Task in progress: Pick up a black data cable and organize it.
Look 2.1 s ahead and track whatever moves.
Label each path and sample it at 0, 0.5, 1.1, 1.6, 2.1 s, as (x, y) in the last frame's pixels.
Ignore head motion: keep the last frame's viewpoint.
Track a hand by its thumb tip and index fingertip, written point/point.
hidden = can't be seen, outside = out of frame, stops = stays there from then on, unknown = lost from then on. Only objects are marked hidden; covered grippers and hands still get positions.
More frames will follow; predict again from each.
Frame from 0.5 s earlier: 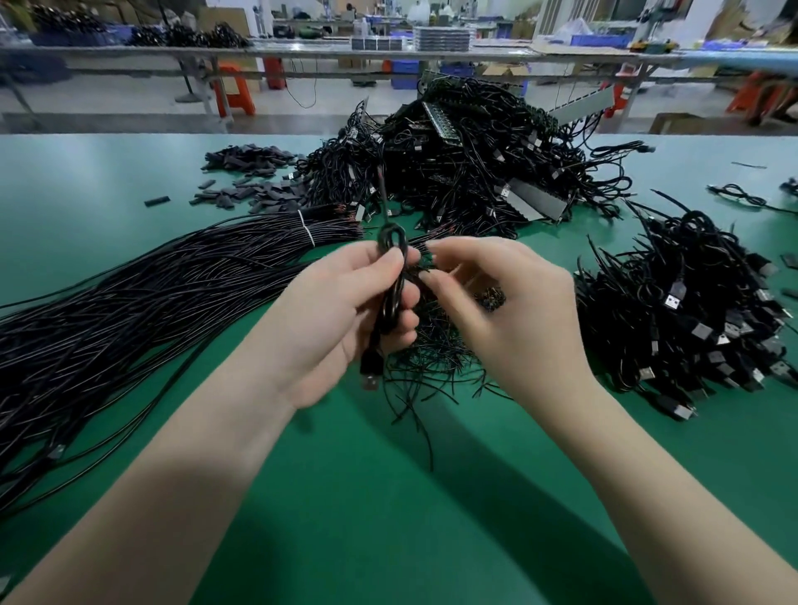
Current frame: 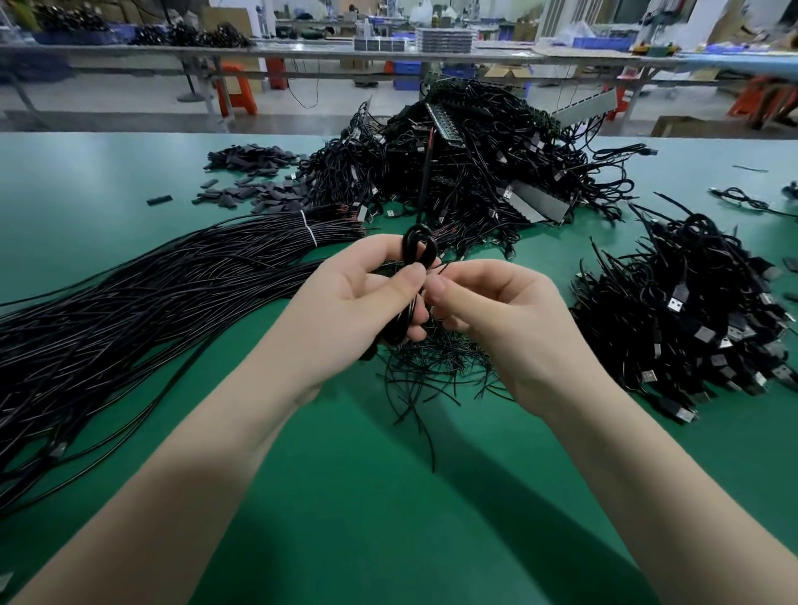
coiled black USB data cable: (409, 287) (395, 275) (399, 296) (418, 295) (427, 304)
left hand: (419, 268)/(439, 267) (404, 258)/(421, 253) (420, 270)/(419, 281) (434, 278)/(444, 275) (430, 269)/(460, 304)
right hand: (421, 283)/(423, 279) (427, 266)/(417, 286) (429, 284)/(430, 289) (429, 286)/(434, 292) (431, 284)/(424, 283)

